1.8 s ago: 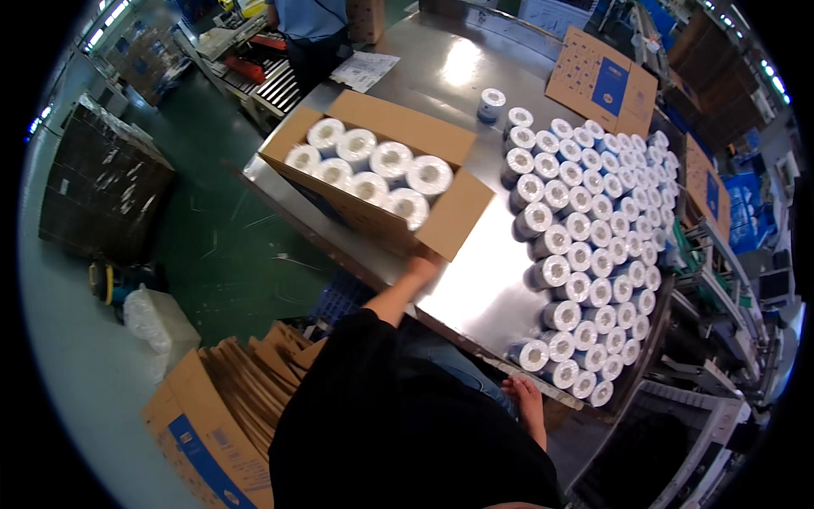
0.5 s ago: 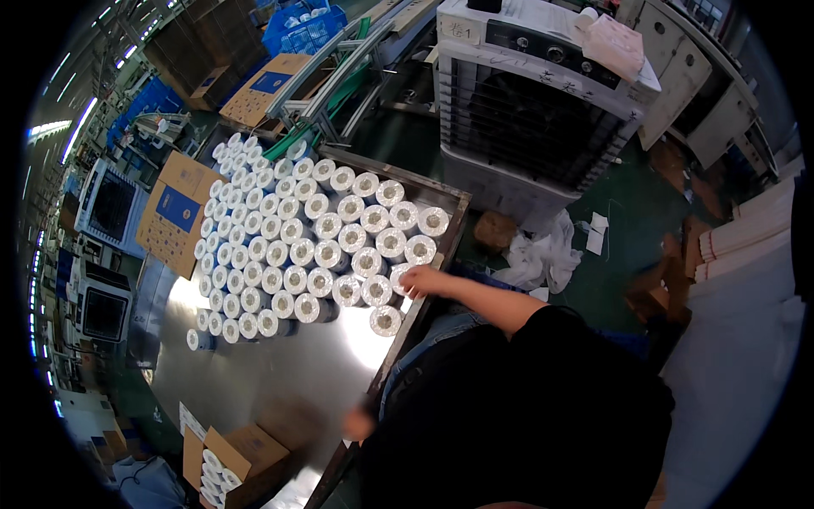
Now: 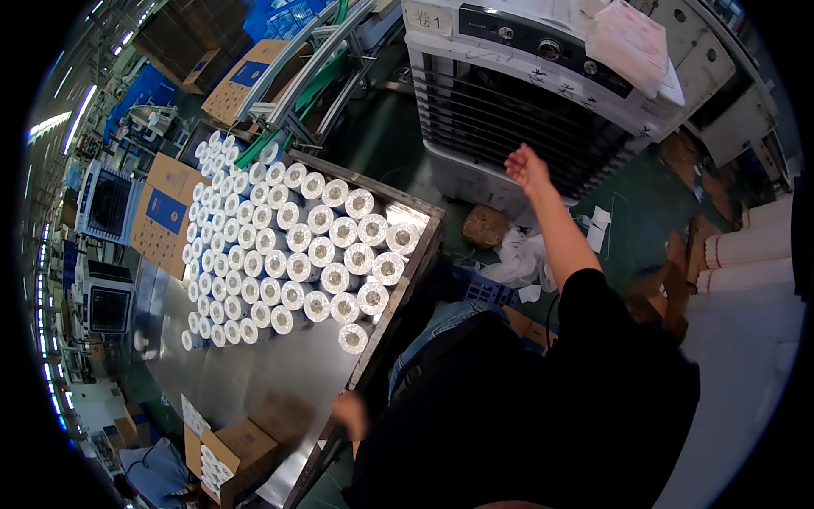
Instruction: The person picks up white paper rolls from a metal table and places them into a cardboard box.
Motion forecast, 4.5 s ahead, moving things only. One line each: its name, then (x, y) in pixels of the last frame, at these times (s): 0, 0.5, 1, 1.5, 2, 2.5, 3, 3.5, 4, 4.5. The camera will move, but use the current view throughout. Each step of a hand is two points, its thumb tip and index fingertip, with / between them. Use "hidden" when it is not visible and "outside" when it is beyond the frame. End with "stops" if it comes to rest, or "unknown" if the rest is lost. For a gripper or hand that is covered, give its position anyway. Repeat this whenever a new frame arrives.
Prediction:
flattened cardboard box with blue label: outside outside outside outside outside outside outside outside (202, 340) (270, 420)
left hand: (349, 390)/(343, 396) (359, 383)/(344, 385) (361, 397)/(348, 400) (367, 398)/(355, 401) (353, 487)/(337, 496) outside outside outside (301, 406)/(274, 399) (228, 458)/(213, 439)
right hand: (523, 143)/(516, 151) (545, 108)/(535, 108) (545, 113)/(538, 112) (540, 111)/(532, 112) (418, 242)/(417, 242) (395, 305)/(388, 295) (385, 310)/(390, 303) (301, 388)/(292, 378) (296, 367)/(289, 360) (317, 381)/(309, 376)

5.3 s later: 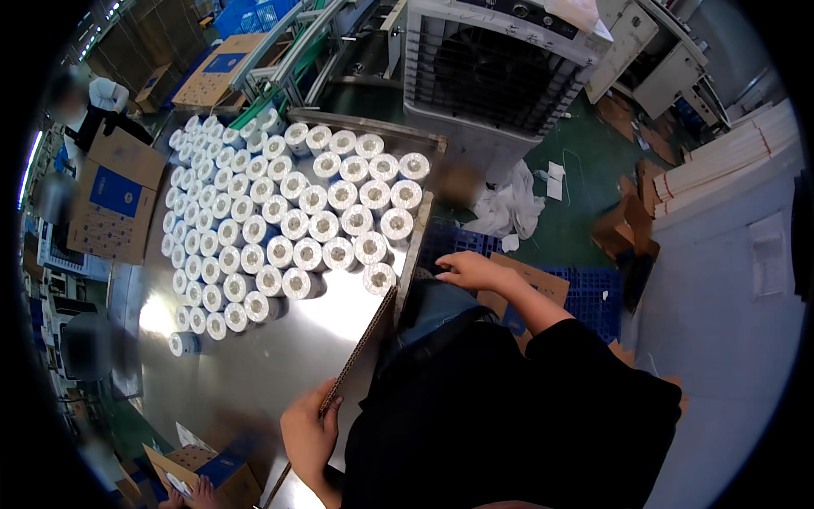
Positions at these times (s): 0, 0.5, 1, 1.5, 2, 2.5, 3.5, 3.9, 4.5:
flattened cardboard box with blue label: (341, 379) (353, 353) (348, 339) (344, 350) (337, 357) (340, 354) (350, 336) (327, 349) (301, 412)
left hand: (339, 402)/(331, 383) (333, 396)/(322, 387) (314, 403)/(302, 404) (300, 420)/(291, 416) (290, 419)/(279, 419) (299, 417)/(291, 420) (319, 402)/(311, 403) (327, 377)/(315, 379) (298, 430)/(252, 432)
right hand: (439, 278)/(439, 265) (401, 230)/(400, 222) (516, 65)/(521, 60) (526, 46)/(532, 44) (515, 43)/(526, 39) (513, 59)/(521, 55) (451, 100)/(452, 100) (368, 268)/(353, 264) (348, 336)/(331, 312)

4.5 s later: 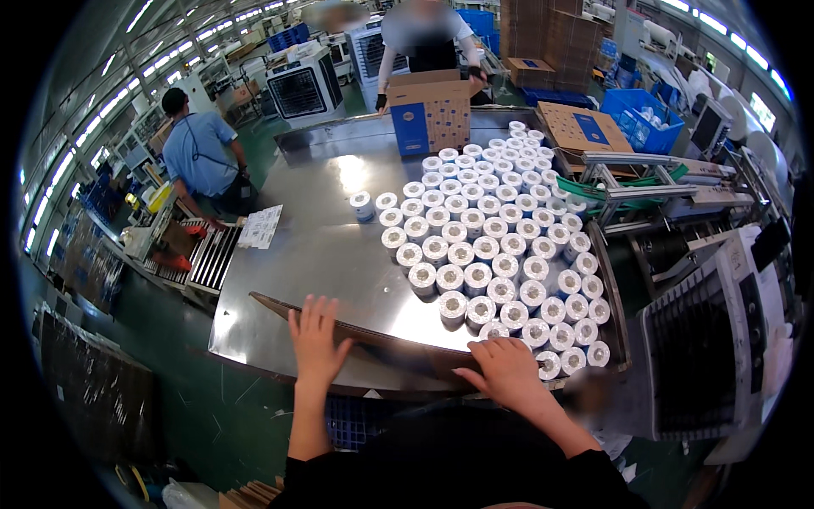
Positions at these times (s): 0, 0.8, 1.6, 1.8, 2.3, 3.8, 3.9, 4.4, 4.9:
flattened cardboard box with blue label: (394, 352) (385, 346) (389, 345) (391, 346) (389, 348) (388, 372) (391, 380) (391, 373) (397, 363)
left hand: (347, 342)/(335, 301) (327, 333)/(307, 297) (330, 329)/(308, 294) (326, 329)/(307, 295) (325, 329)/(307, 296) (325, 374)/(329, 363) (328, 382)/(341, 372) (334, 384)/(355, 376) (340, 382)/(354, 373)
right hand: (462, 371)/(476, 351) (455, 356)/(475, 345) (455, 353)/(474, 347) (454, 357)/(474, 350) (453, 357)/(473, 351) (470, 395)/(487, 388) (497, 404)/(510, 396) (508, 444)/(512, 424) (486, 460)/(496, 433)

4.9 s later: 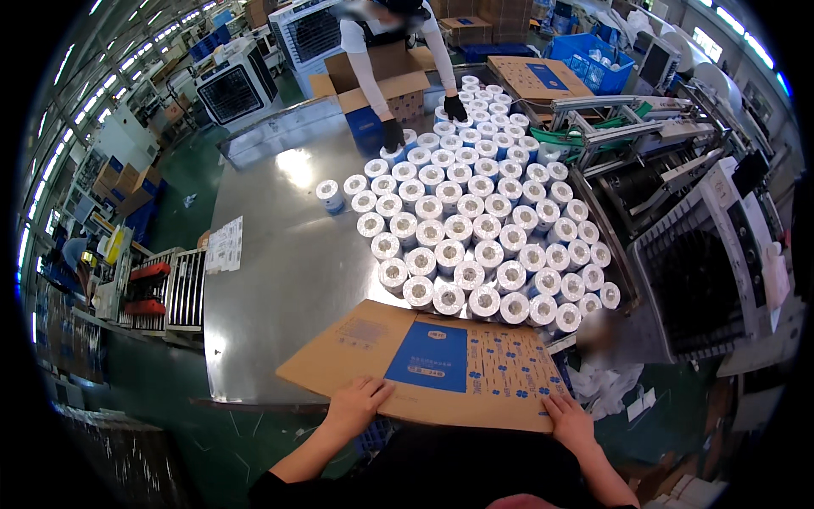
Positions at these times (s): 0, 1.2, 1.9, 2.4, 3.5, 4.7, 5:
flattened cardboard box with blue label: (430, 361) (433, 348) (432, 346) (431, 342) (450, 327) (495, 312) (502, 315)
left hand: (377, 402)/(389, 387) (378, 389)/(391, 373) (381, 381)/(389, 368) (380, 377)/(388, 364) (461, 329)/(460, 313) (428, 304)/(426, 289) (437, 305)/(434, 295)
right hand: (545, 429)/(548, 400) (540, 417)/(544, 387) (542, 408)/(546, 381) (541, 408)/(542, 379) (576, 317)/(571, 311) (646, 302)/(643, 304) (715, 270)/(720, 269)

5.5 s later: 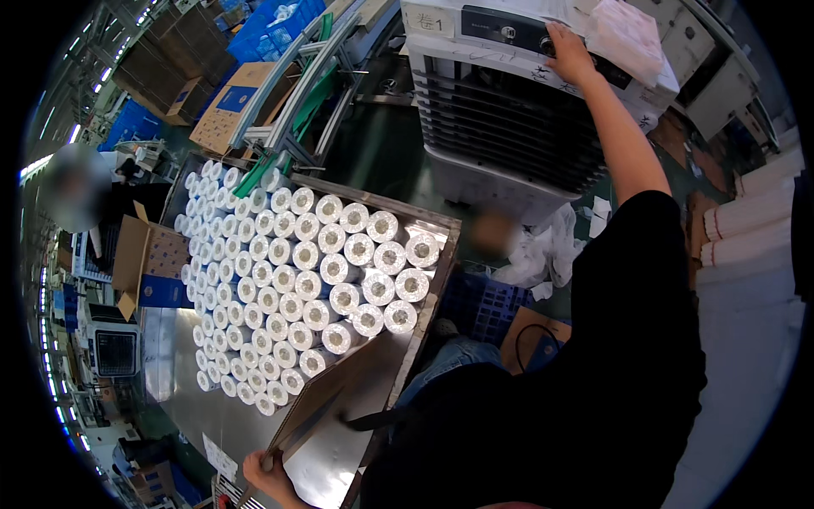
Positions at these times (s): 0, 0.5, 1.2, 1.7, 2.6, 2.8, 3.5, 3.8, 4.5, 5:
flattened cardboard box with blue label: (328, 401) (331, 398) (326, 392) (314, 413) (321, 395) (317, 394) (318, 396) (313, 396) (297, 423) (311, 408)
right hand: (545, 58)/(545, 24) (586, 47)/(595, 18) (594, 67)/(596, 29) (607, 59)/(598, 19) (578, 57)/(577, 32) (582, 62)/(582, 33) (594, 64)/(577, 29) (596, 64)/(580, 30) (593, 61)/(588, 38) (592, 58)/(581, 30)

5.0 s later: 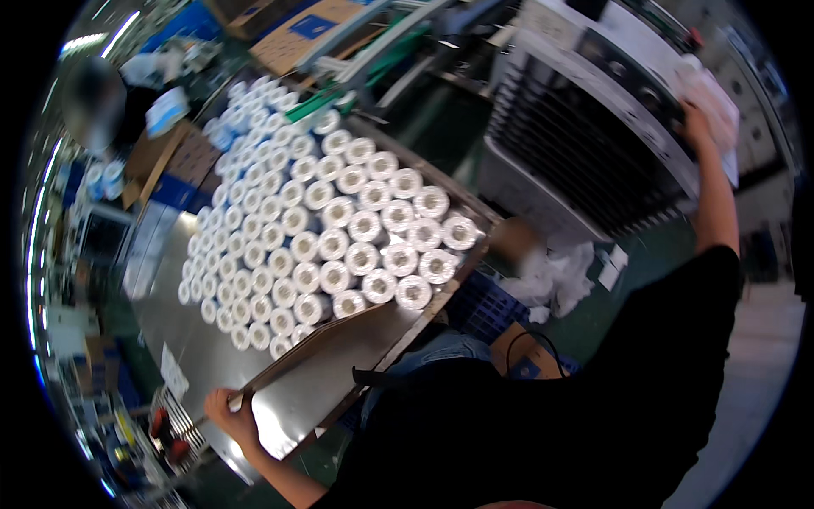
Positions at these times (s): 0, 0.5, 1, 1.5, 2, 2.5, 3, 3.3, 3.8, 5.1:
left hand: (251, 392)/(236, 399) (243, 389)/(228, 392) (243, 389)/(229, 392) (242, 388)/(228, 390) (241, 387)/(228, 389) (241, 386)/(227, 388) (242, 386)/(227, 387) (242, 385)/(225, 385) (241, 386)/(225, 385) (240, 389)/(227, 394)

